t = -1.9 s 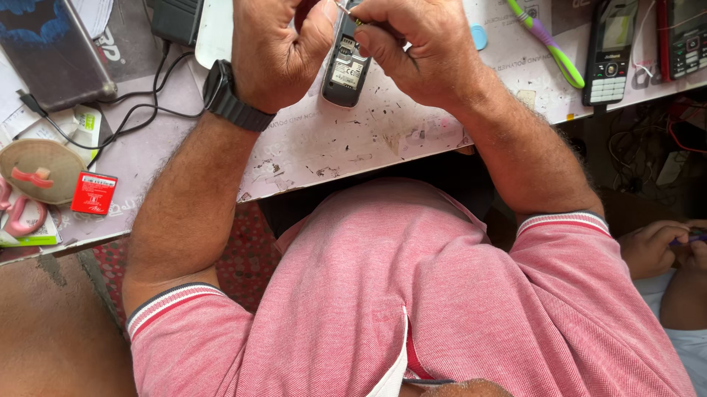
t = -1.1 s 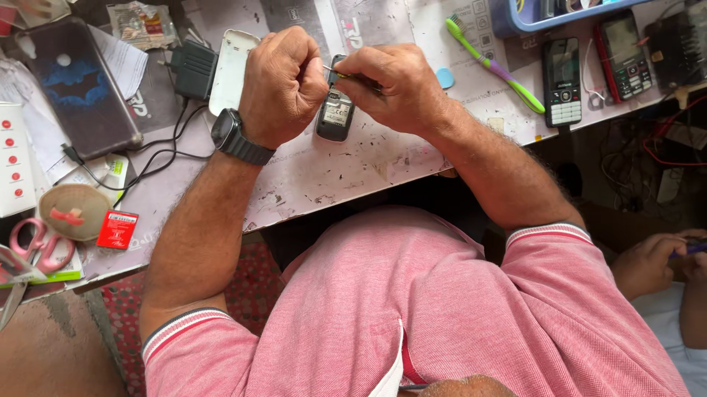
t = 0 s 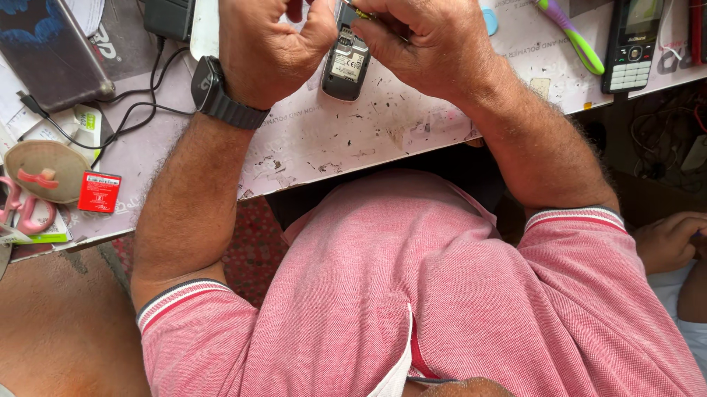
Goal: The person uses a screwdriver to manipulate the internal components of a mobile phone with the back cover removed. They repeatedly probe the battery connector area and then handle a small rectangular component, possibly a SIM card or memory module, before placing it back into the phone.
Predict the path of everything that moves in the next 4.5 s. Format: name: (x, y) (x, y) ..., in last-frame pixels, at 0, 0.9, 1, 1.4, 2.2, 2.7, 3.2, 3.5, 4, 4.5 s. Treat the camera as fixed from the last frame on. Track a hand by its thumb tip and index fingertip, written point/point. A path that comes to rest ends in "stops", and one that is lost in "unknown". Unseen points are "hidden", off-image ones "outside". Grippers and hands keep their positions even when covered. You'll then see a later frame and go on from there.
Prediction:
left hand: (314, 4)/(314, 20) (315, 1)/(311, 19) (317, 1)/(315, 18) (309, 2)/(292, 39) outside/(330, 28) (319, 3)/(337, 25) (327, 2)/(339, 8) (339, 10)/(339, 11) (329, 1)/(323, 5) (327, 15)/(336, 13)
right hand: (363, 27)/(363, 12) (365, 31)/(363, 20) (363, 32)/(364, 20) (363, 35)/(368, 21) (360, 33)/(362, 21) (366, 34)/(366, 20) (362, 34)/(361, 28) (365, 30)/(358, 32) (364, 35)/(375, 23) (362, 39)/(376, 25)

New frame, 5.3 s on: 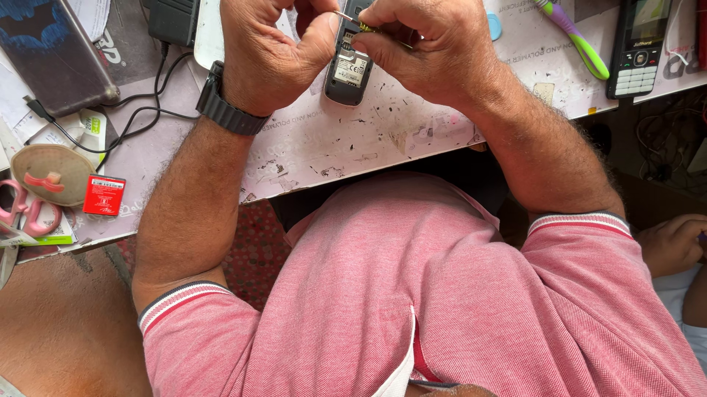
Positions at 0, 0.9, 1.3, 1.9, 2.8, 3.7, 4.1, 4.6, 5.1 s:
left hand: (333, 15)/(335, 21) (330, 16)/(334, 15) (321, 7)/(334, 25) (317, 5)/(333, 24) (337, 16)/(335, 19) (314, 9)/(317, 28) outside/(303, 29) (332, 9)/(331, 16) (324, 2)/(323, 12)

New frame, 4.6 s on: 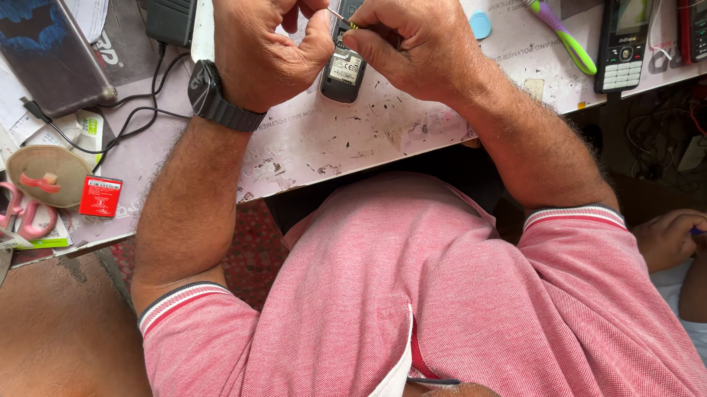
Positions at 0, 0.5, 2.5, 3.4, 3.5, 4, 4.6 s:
left hand: (322, 9)/(320, 15) (314, 3)/(313, 12) (310, 4)/(305, 19) outside/(287, 24) (303, 12)/(303, 32) (310, 13)/(318, 23) (323, 15)/(322, 21)
right hand: (355, 40)/(363, 38) (355, 33)/(365, 33) (353, 43)/(367, 27) (352, 36)/(366, 18) stops

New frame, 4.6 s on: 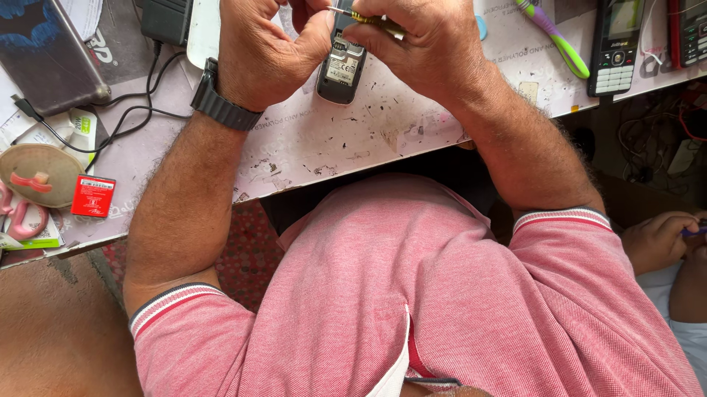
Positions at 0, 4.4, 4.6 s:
left hand: (327, 14)/(325, 20) outside outside
right hand: (353, 38)/(364, 17) outside outside

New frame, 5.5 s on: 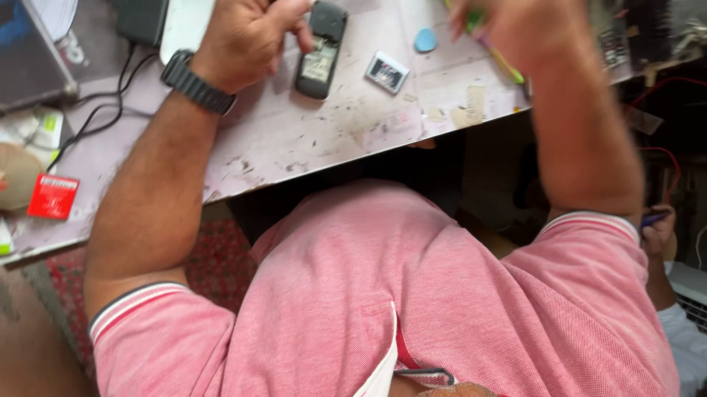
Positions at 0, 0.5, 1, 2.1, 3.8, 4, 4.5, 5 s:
green-handled tool: (473, 20) (396, 8) (416, 3) outside (410, 10) (415, 6) (414, 8) (393, 3)
right hand: (432, 10)/outside (395, 14)/(396, 20) outside outside/(389, 3) outside/(392, 1) outside/(395, 3) outside/(392, 4) (377, 4)/(391, 5)

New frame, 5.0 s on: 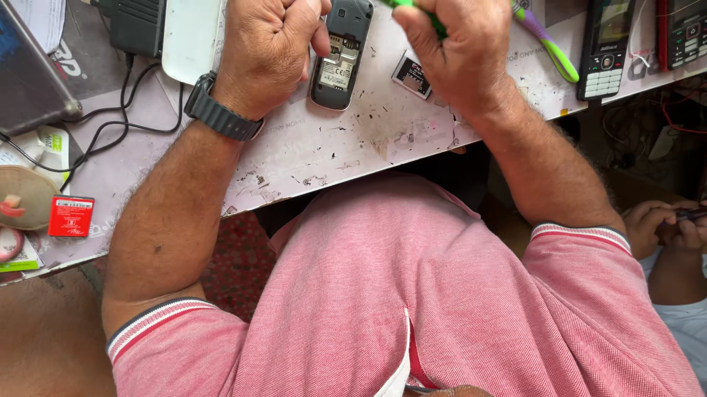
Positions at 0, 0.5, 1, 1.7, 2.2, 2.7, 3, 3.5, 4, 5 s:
green-handled tool: (420, 11) (438, 14) (423, 12) (415, 13) (402, 13) (402, 11) (413, 13) (410, 14) (409, 15) (420, 18)
right hand: (401, 13)/(417, 12) (400, 10)/(417, 12) (397, 17)/(413, 18) (399, 21)/(412, 14) (393, 22)/(411, 18) (395, 19)/(409, 15) (401, 24)/(413, 18) stops

